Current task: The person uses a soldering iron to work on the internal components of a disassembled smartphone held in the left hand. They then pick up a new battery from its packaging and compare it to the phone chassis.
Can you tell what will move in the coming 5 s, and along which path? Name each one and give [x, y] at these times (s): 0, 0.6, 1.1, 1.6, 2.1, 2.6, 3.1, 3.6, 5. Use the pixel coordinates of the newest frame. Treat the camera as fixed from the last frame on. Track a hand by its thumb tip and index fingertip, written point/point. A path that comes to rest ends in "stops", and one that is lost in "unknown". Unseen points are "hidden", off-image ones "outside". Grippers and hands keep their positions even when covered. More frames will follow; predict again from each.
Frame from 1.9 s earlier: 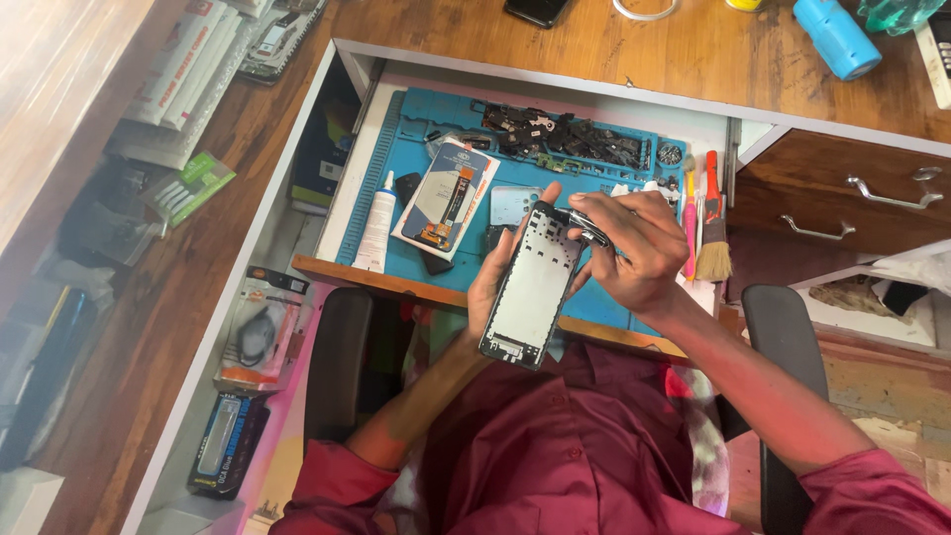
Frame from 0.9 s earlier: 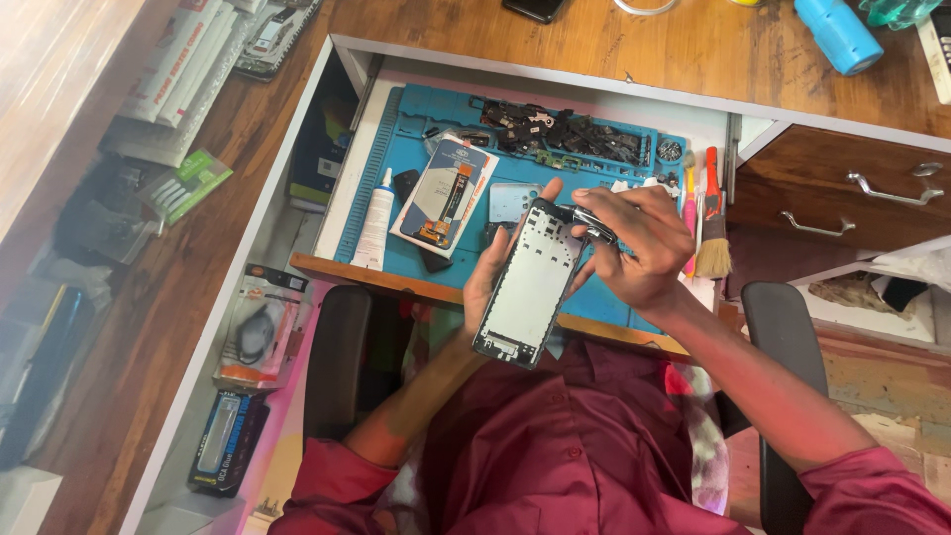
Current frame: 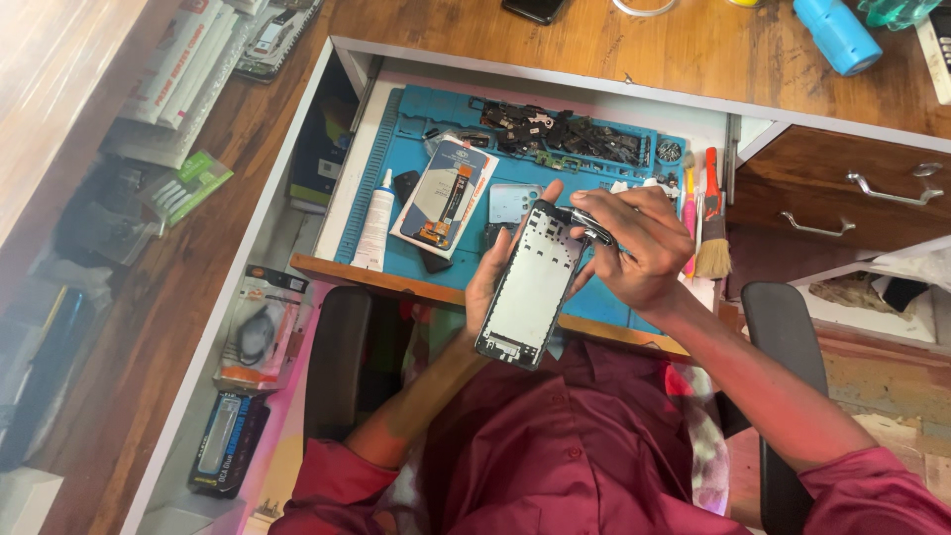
phone chassis with silver plate: [530, 284] [530, 283] [541, 297] [530, 286] [448, 237] [405, 222] [390, 214] [356, 209] [410, 219]
small black tool with metal tip: [591, 224] [611, 202] [592, 174] [557, 194] [470, 144] [439, 137] [415, 127] [374, 121] [442, 134]
left hand: [498, 227]/[554, 189] [493, 223]/[552, 184] [524, 238]/[587, 223] [516, 235]/[575, 243] [399, 183]/[463, 138] [341, 177]/[418, 128] [327, 168]/[383, 121] [285, 168]/[352, 112] [353, 172]/[432, 129]
right hand: [607, 229]/[584, 195] [612, 204]/[603, 180] [601, 190]/[591, 181] [574, 212]/[551, 178] [616, 172]/[614, 151] [524, 291]/[521, 244] [534, 260]/[549, 195] [639, 150]/[645, 129] [630, 214]/[618, 198]

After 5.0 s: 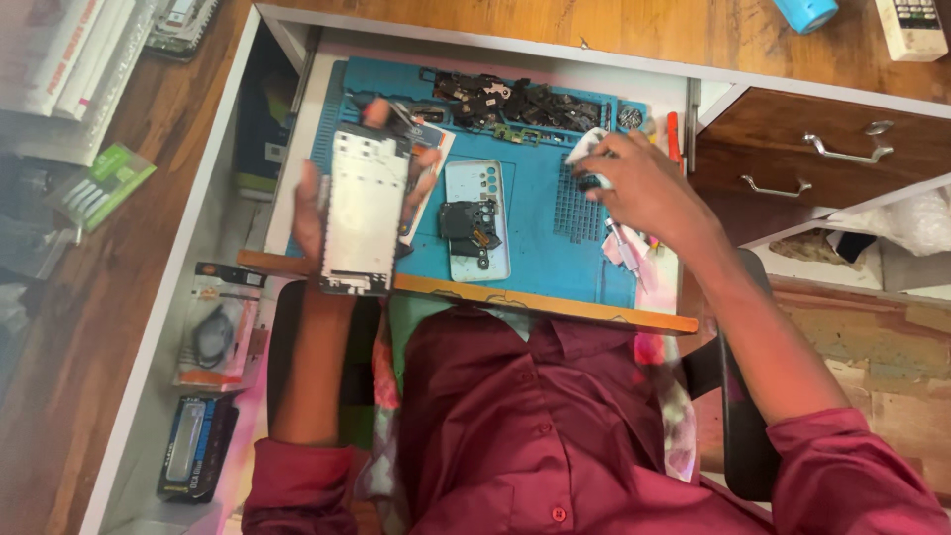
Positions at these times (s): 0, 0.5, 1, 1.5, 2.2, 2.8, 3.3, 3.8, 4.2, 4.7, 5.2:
phone chassis with silver plate: [364, 211] [458, 270] [469, 295] [468, 297] [463, 295] [468, 301] [457, 283] [269, 211] [277, 219] stops
small black tool with metal tip: [392, 117] [516, 197] [548, 236] [547, 238] [544, 244] [551, 237] [549, 198] [566, 208] stops
replacement phone screen with orange flex cable: [426, 175] [426, 175] [426, 175] [426, 175] [426, 175] [426, 175] [426, 175] [426, 175] [426, 175] [398, 186] [400, 183]
left hand: [295, 163]/[381, 112] [436, 204]/[516, 189] [475, 246]/[548, 243] [477, 241]/[544, 252] [466, 239]/[535, 241] [472, 254]/[547, 241] [431, 235]/[510, 182] [182, 182]/[218, 115] [190, 189]/[227, 126] [201, 187]/[235, 129] [202, 187]/[233, 129]
right hand: [594, 194]/[581, 178] [567, 179]/[558, 168] [569, 172]/[553, 170] [560, 183]/[545, 174] [556, 186]/[538, 176] [552, 205]/[537, 194] [561, 196]/[550, 140] [546, 175]/[547, 136] [429, 161]/[420, 133] [433, 169]/[431, 134] [424, 148]/[438, 129]

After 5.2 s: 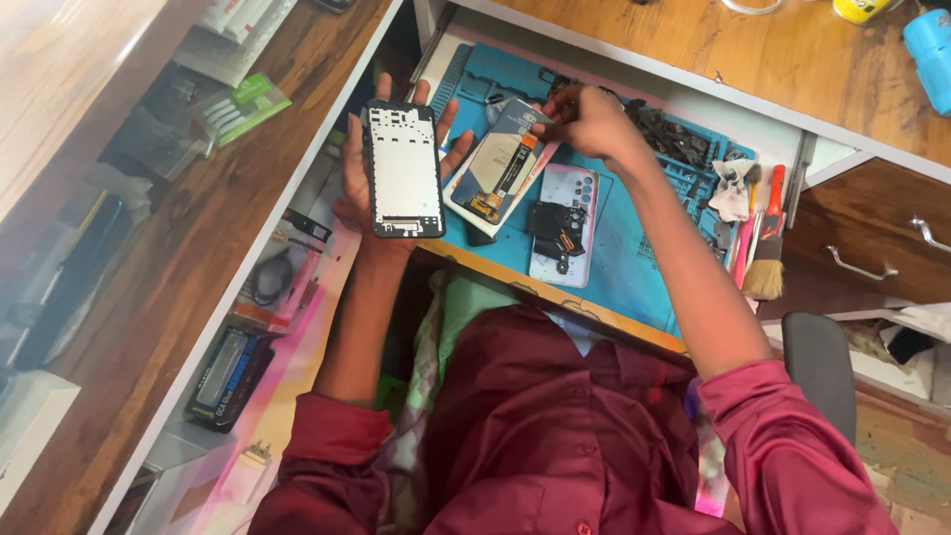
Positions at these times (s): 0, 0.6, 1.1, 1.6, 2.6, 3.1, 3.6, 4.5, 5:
phone chassis with silver plate: [404, 169] [407, 169] [414, 168] [418, 169] [478, 183] [486, 189] [474, 191] stops
replacement phone screen with orange flex cable: [502, 163] [578, 105] [688, 158] [727, 135] [685, 209] [691, 250] [635, 268] [679, 248] [675, 248]
left hand: [346, 120]/[385, 71] [351, 119]/[388, 73] [359, 116]/[400, 71] [365, 117]/[407, 74] [398, 135]/[448, 88] [400, 154]/[425, 84] [392, 217]/[408, 112] [396, 150]/[429, 94] [403, 153]/[434, 95]
right hand: [536, 135]/[553, 119] [615, 66]/[620, 42] [718, 136]/[723, 126] [752, 147]/[759, 132] [729, 242]/[663, 183] [634, 328]/[687, 218] [597, 354]/[639, 236] [650, 296]/[659, 213] [629, 306]/[652, 221]

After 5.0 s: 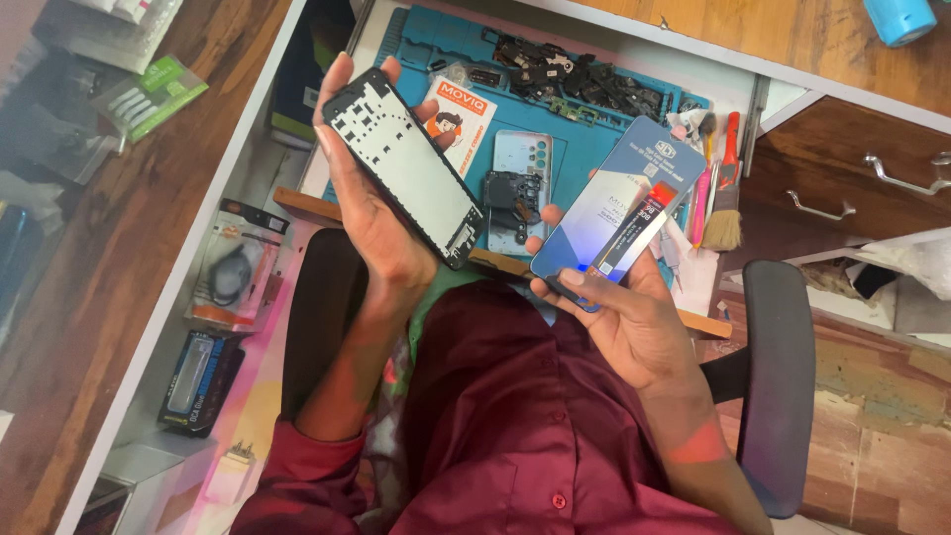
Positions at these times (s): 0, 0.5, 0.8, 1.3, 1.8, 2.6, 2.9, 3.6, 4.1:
phone chassis with silver plate: [403, 166] [411, 171] [434, 160] [463, 148] [436, 148] [441, 149] [439, 147] [467, 148] [462, 147]
replacement phone screen with orange flex cable: [618, 214] [625, 216] [673, 197] [687, 203] [612, 219] [663, 216] [612, 227] [596, 231] [592, 231]
left hand: [313, 138]/[344, 72] [322, 137]/[354, 72] [342, 115]/[385, 48] [365, 132]/[407, 49] [358, 186]/[366, 46] [364, 181]/[373, 52] [367, 183]/[370, 51] [411, 188]/[426, 43] [402, 195]/[419, 48]
right hand: [574, 278]/[594, 188] [591, 262]/[599, 192] [720, 230]/[653, 170] [642, 292]/[655, 188] [582, 308]/[616, 198] [626, 297]/[653, 191] [588, 301]/[597, 213] [578, 313]/[594, 207] [576, 304]/[591, 209]

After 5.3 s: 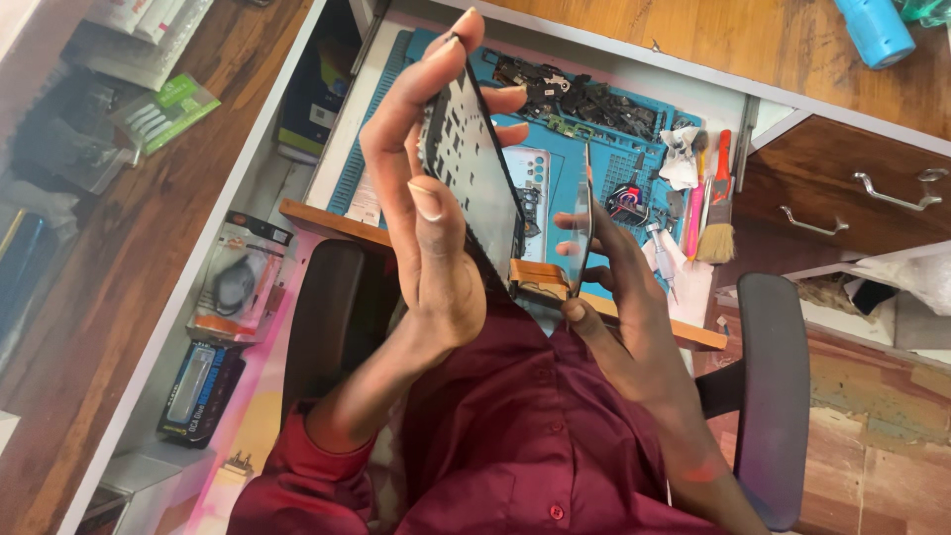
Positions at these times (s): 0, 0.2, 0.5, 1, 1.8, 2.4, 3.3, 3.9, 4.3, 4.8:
phone chassis with silver plate: [473, 166] [473, 171] [499, 164] [537, 153] [518, 198] [536, 206] [541, 206] [543, 200] [545, 199] [513, 173]
replacement phone screen with orange flex cable: [581, 226] [586, 227] [610, 219] [630, 189] [577, 212] [581, 201] [578, 198] [564, 197] [561, 195] [531, 185]
left hand: [419, 208]/[435, 76] [427, 207]/[438, 78] [466, 204]/[480, 86] [531, 189]/[546, 105] [505, 159]/[512, 96] [532, 181]/[542, 105] [539, 182]/[551, 113] [545, 187]/[532, 107] [551, 186]/[523, 102] [501, 166]/[485, 91]
right hand: [560, 300]/[590, 198] [559, 311]/[600, 197] [587, 309]/[604, 203] [603, 282]/[625, 174] [563, 289]/[584, 187] [566, 282]/[578, 180] [564, 278]/[580, 175] [554, 272]/[569, 172] [552, 268]/[566, 165] [529, 260]/[548, 154]

